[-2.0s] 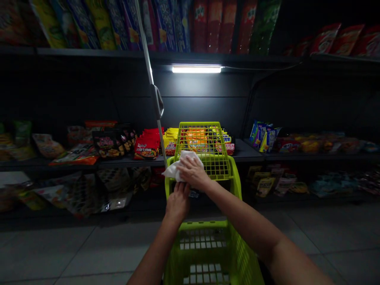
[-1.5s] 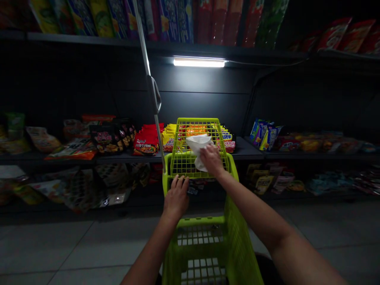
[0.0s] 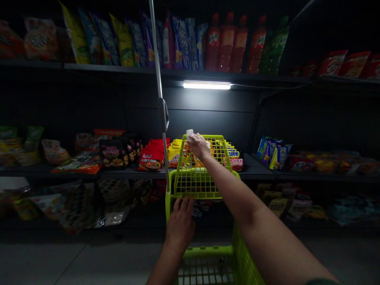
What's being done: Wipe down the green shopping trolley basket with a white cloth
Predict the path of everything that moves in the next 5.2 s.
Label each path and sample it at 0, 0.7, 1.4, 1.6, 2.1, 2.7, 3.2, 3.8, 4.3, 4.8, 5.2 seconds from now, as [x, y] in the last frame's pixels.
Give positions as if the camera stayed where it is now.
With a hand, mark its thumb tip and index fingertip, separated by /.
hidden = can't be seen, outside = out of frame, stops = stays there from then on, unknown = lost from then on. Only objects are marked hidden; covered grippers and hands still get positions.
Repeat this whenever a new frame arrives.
white cloth: [192, 137] [199, 141] [178, 163] [207, 165] [178, 176] [176, 184] [223, 177] [227, 190] [189, 184] [212, 187] [229, 190]
green shopping trolley basket: [207, 236] [206, 238] [211, 242] [209, 247] [210, 252] [212, 254] [212, 253] [211, 254] [212, 248] [212, 242] [212, 247]
right hand: [190, 142]/[189, 139] [197, 150]/[193, 142] [186, 169]/[181, 167] [211, 167]/[208, 167] [185, 187]/[179, 183] [184, 191]/[179, 187] [227, 186]/[223, 185] [234, 197]/[231, 197] [197, 198]/[191, 195] unknown

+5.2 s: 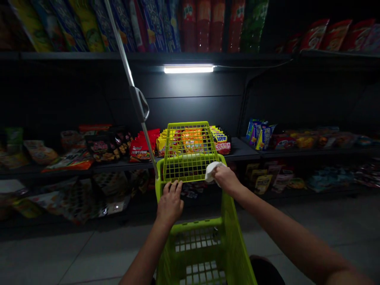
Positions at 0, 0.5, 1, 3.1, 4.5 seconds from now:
white cloth: [212, 170] [176, 153] [209, 175] [174, 229] [255, 221]
green shopping trolley basket: [197, 217] [196, 216] [200, 225] [198, 235] [203, 250]
left hand: [177, 199]/[181, 182] [179, 197]/[183, 180] [181, 197]/[188, 182] [164, 215]/[161, 204] [173, 262]/[164, 251]
right hand: [214, 174]/[210, 174] [172, 163]/[167, 161] [216, 177]/[212, 180] [165, 216]/[166, 214] [249, 211]/[242, 209]

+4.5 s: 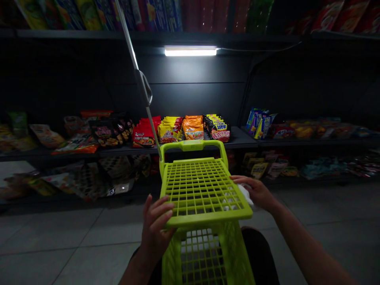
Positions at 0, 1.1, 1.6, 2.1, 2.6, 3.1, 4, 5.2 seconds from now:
white cloth: [245, 195] [198, 154] [187, 160] [173, 176] [187, 170] [214, 186] [173, 191] [217, 221]
green shopping trolley basket: [201, 214] [202, 218] [196, 219] [198, 220] [197, 218] [198, 222] [197, 225] [197, 227]
left hand: [176, 221]/[170, 211] [178, 244]/[196, 227] [173, 250]/[191, 231] [178, 251]/[192, 231] [177, 250]/[192, 232] [178, 250]/[191, 232] [179, 252]/[185, 239] [183, 248]/[181, 245]
right hand: [241, 188]/[235, 186] [203, 160]/[199, 160] [195, 165]/[190, 162] [170, 188]/[167, 187] [189, 181]/[183, 180] [212, 192]/[209, 189] [175, 204]/[171, 194] [221, 234]/[211, 226]

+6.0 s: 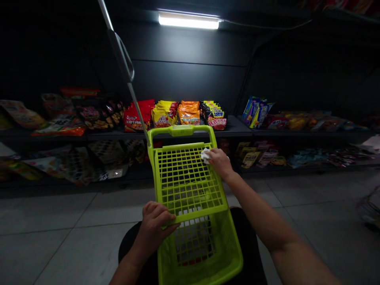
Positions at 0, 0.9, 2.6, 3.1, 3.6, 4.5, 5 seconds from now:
white cloth: [206, 156] [173, 165] [180, 130] [223, 130] [215, 134] [198, 177] [161, 156]
green shopping trolley basket: [191, 203] [186, 201] [194, 186] [200, 188] [195, 190] [190, 200] [188, 198]
left hand: [177, 221]/[174, 218] [175, 225]/[177, 217] [184, 217]/[183, 212] [181, 220]/[185, 212] [177, 222]/[181, 217] [175, 228]/[179, 222] [176, 229]/[179, 221]
right hand: [209, 161]/[205, 156] [178, 172]/[171, 170] [176, 131]/[173, 130] [223, 133]/[219, 128] [212, 139]/[213, 140] [202, 188]/[194, 185] [153, 166]/[149, 164]

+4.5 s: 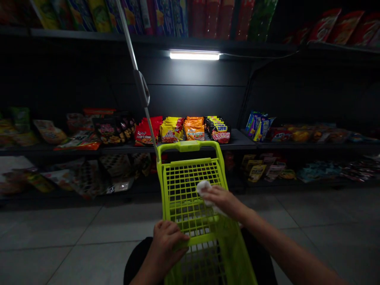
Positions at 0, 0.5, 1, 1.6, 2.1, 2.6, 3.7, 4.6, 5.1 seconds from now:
white cloth: [205, 192] [170, 170] [164, 173] [176, 177] [210, 173] hidden [180, 205] [219, 223] [188, 214]
left hand: [183, 246]/[187, 239] [184, 247]/[187, 237] [183, 248]/[186, 239] [184, 243]/[187, 235] [186, 240]/[189, 234] [185, 240]/[189, 234] [185, 239]/[189, 233] [188, 237]/[167, 207] [191, 236]/[163, 206]
right hand: [210, 202]/[201, 200] [162, 179]/[158, 177] [161, 181]/[155, 178] [173, 177]/[169, 173] [203, 172]/[201, 170] unknown

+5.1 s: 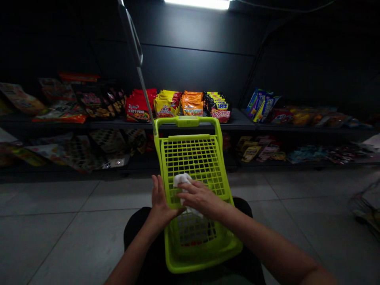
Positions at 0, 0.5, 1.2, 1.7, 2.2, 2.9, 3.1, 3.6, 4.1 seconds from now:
white cloth: [184, 187] [175, 189] [169, 165] [184, 204] [189, 179] [194, 154] [201, 198] [203, 158] [215, 139]
right hand: [185, 203]/[178, 197] [177, 193]/[173, 193] [171, 167]/[168, 167] [193, 206]/[187, 212] unknown

